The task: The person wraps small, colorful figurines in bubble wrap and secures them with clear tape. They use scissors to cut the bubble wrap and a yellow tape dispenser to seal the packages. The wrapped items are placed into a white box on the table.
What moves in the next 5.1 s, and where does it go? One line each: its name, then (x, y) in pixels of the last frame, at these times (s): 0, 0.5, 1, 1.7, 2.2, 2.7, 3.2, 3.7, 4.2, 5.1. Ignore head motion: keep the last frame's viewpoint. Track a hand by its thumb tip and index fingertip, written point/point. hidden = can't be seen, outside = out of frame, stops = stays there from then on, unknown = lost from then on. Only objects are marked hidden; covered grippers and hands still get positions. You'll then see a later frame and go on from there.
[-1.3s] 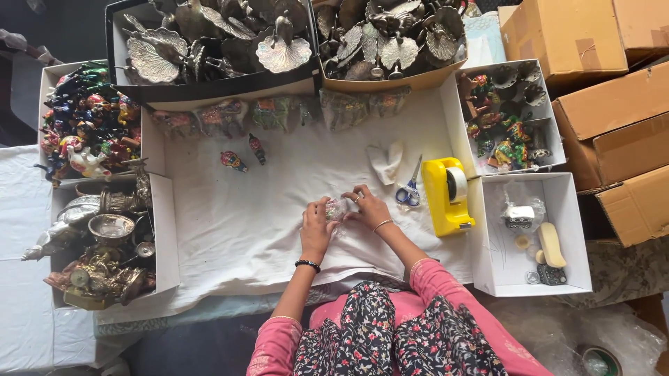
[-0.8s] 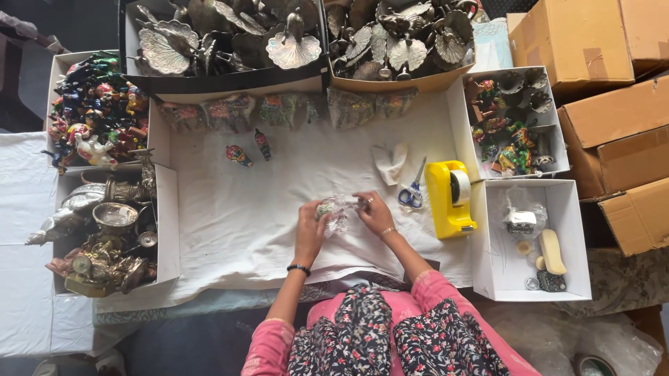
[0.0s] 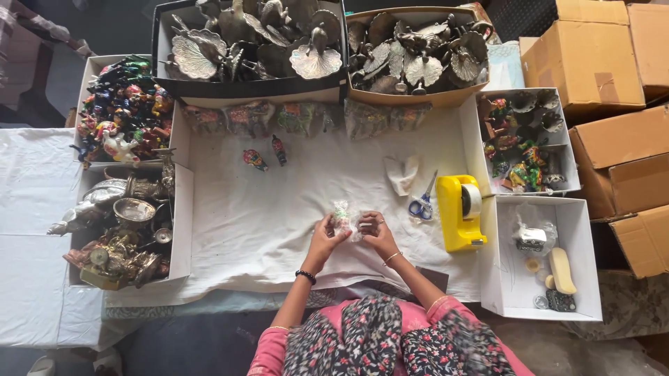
small colorful figurine in bubble wrap: (342, 220) (350, 226) (356, 225) (342, 199) (349, 193) (348, 193) (339, 197) (332, 199) stops
piece of clear tape: hidden hidden hidden hidden (477, 235) (475, 246) (466, 257) (344, 213) (334, 203) hidden
left hand: (350, 235)/(330, 211) (356, 240)/(345, 211) (361, 233)/(361, 214) (342, 203)/(341, 196) (350, 195)/(352, 190) (347, 195)/(349, 187) (339, 198)/(339, 191) (335, 202)/(335, 193) (329, 202)/(336, 193) (338, 198)/(339, 195)
right hand: (364, 237)/(364, 214) (363, 234)/(363, 214) (369, 230)/(367, 223) (482, 219)/(486, 216) (483, 240)/(483, 237) (476, 250)/(491, 248) (464, 260)/(475, 250) (346, 220)/(368, 177) (334, 209)/(354, 167) (339, 204)/(358, 167)

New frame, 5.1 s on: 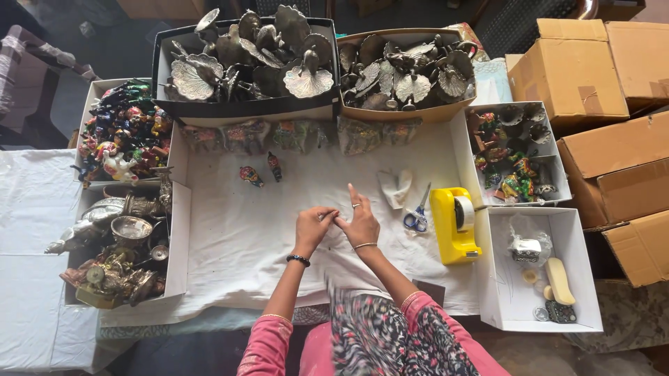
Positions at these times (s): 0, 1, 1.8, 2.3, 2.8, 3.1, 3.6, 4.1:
left hand: (335, 212)/(336, 210) (335, 219)/(323, 203) (339, 229)/(330, 212) (330, 225)/(330, 215) (324, 230)/(331, 221) (330, 230)/(336, 223) (335, 232)/(336, 227) (335, 227)/(332, 226)
right hand: (336, 218)/(355, 182) (337, 224)/(342, 205) (344, 219)/(345, 205) (345, 236)/(345, 202) (349, 226)/(347, 213) (350, 231)/(345, 215) (353, 232)/(348, 214) (365, 228)/(362, 214)

